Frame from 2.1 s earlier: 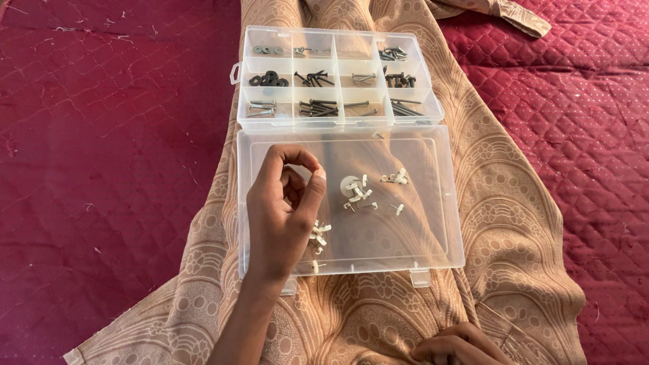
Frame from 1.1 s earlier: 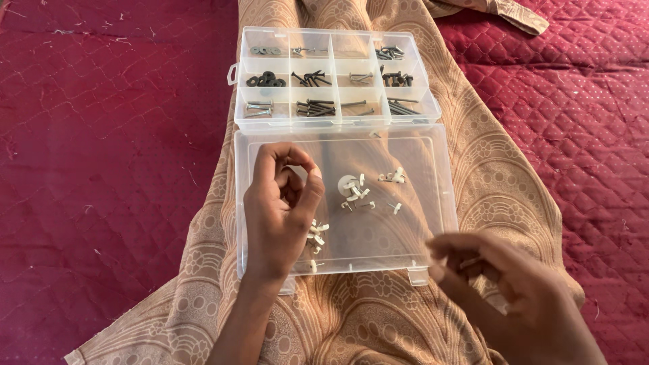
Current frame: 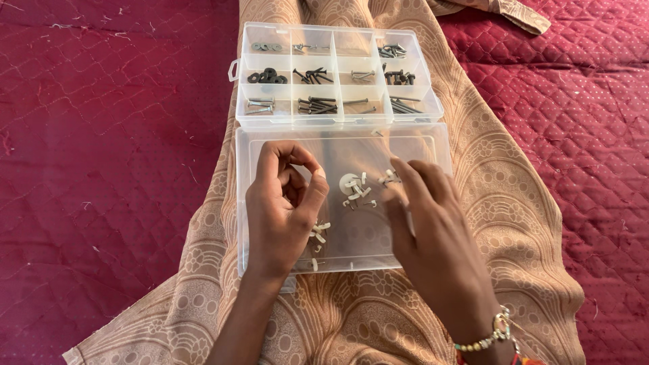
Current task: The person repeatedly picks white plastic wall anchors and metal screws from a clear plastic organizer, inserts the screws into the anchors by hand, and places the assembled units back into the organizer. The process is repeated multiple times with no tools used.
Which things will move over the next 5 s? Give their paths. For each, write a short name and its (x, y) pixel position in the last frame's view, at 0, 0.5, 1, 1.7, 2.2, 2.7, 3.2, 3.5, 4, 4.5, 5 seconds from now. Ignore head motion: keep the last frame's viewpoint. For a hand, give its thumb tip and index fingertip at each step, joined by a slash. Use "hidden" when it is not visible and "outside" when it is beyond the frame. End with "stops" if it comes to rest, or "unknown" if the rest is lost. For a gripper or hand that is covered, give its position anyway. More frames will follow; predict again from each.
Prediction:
bunch of white plastic clips: (358, 188) (358, 188) (362, 190) (368, 186) (375, 180) (369, 182) (362, 185) (361, 186) (374, 179) (390, 174) (379, 176)
left hand: (322, 172)/(306, 161) (319, 172)/(305, 161) (322, 173)/(312, 167) (322, 174)/(316, 170) (322, 176)/(320, 168) (350, 188)/(352, 162) (353, 193)/(347, 164) (348, 188)/(345, 162) (338, 180)/(345, 167) stops
right hand: (384, 197)/(398, 159) (333, 204)/(337, 166) (354, 198)/(349, 177) (357, 188)/(358, 168) (363, 182)/(363, 163) (384, 183)/(374, 166) (374, 186)/(358, 174) (371, 188)/(354, 174) (376, 186)/(364, 171) (384, 184)/(380, 160) (382, 180)/(375, 157)

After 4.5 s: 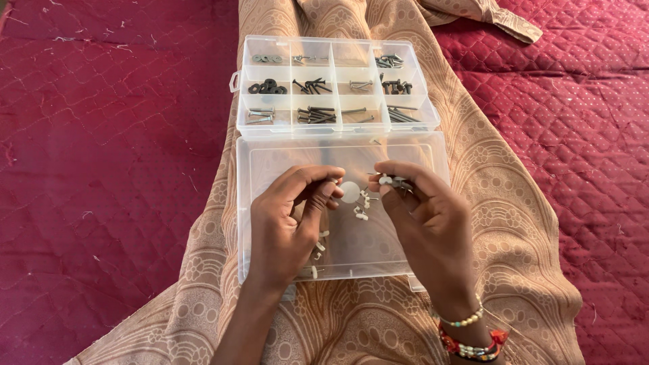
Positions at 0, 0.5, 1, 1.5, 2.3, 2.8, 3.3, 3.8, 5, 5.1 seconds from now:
bunch of white plastic clips: (390, 181) (379, 184) (369, 183) stops
white plastic clip: (338, 182) (336, 181) hidden hidden hidden (351, 209) hidden hidden (345, 194) (345, 195)
left hand: (333, 185)/(340, 173) (336, 189)/(342, 174) (338, 200)/(347, 185) (341, 206)/(349, 186) (346, 212)/(349, 201) (343, 209)/(348, 197) (341, 203)/(354, 194) (339, 205)/(350, 200) (342, 202)/(352, 188) (344, 203)/(352, 187)
right hand: (384, 191)/(380, 167) (382, 187)/(375, 165) (378, 190)/(372, 167) (378, 192)/(370, 169) (356, 202)/(352, 183) (359, 202)/(351, 182) (363, 198)/(352, 179) (360, 207)/(355, 183) stops

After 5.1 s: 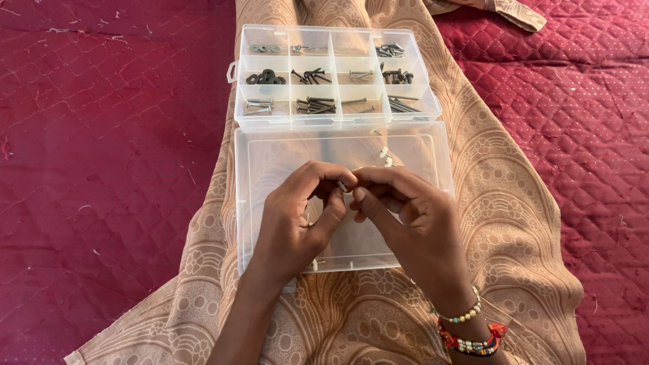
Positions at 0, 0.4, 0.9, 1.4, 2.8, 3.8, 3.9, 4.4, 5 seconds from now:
left hand: (343, 196)/(350, 180) (351, 203)/(353, 183) (350, 209)/(352, 187) (346, 194)/(352, 177) (352, 200)/(349, 184) (351, 199)/(346, 185) (351, 199)/(348, 185) (346, 199)/(343, 187) (345, 197)/(342, 188)
right hand: (358, 199)/(354, 176) (356, 202)/(356, 182) (355, 204)/(353, 188) (357, 202)/(359, 188) (360, 197)/(363, 191) (359, 195)/(361, 192) (359, 194)/(362, 191) (356, 196)/(358, 191) (354, 197)/(352, 190)

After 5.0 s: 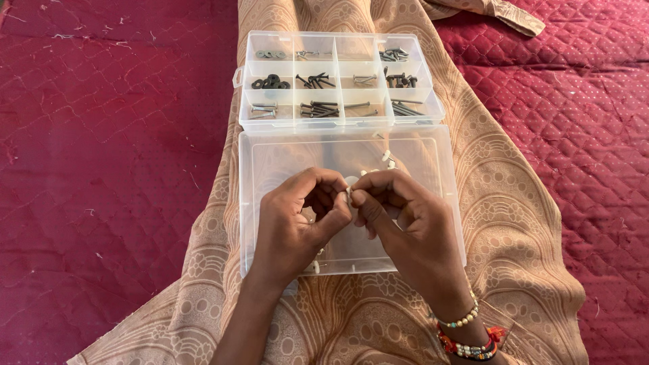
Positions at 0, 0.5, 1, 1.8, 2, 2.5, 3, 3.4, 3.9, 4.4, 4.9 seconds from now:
white plastic clip: (349, 194) (348, 193) (352, 192) (348, 200) (351, 197) (354, 195) (349, 198) (361, 191) (358, 202) (357, 205) (356, 194)
left hand: (346, 200)/(344, 191) (345, 199)/(341, 191) (350, 198)/(345, 189) (346, 207)/(341, 197) (349, 203)/(345, 193) (352, 200)/(349, 191) (346, 208)/(343, 197) (353, 197)/(353, 187) (353, 202)/(350, 191) (353, 204)/(351, 191) (357, 205)/(360, 174)
right hand: (356, 200)/(354, 192) (355, 202)/(354, 193) (359, 199)/(358, 191) (355, 205)/(354, 196) (357, 202)/(356, 193) (364, 198)/(362, 189) (362, 200)/(359, 191) (367, 196)/(366, 187) (362, 209)/(362, 201) (364, 205)/(366, 202) (366, 202)/(364, 189)

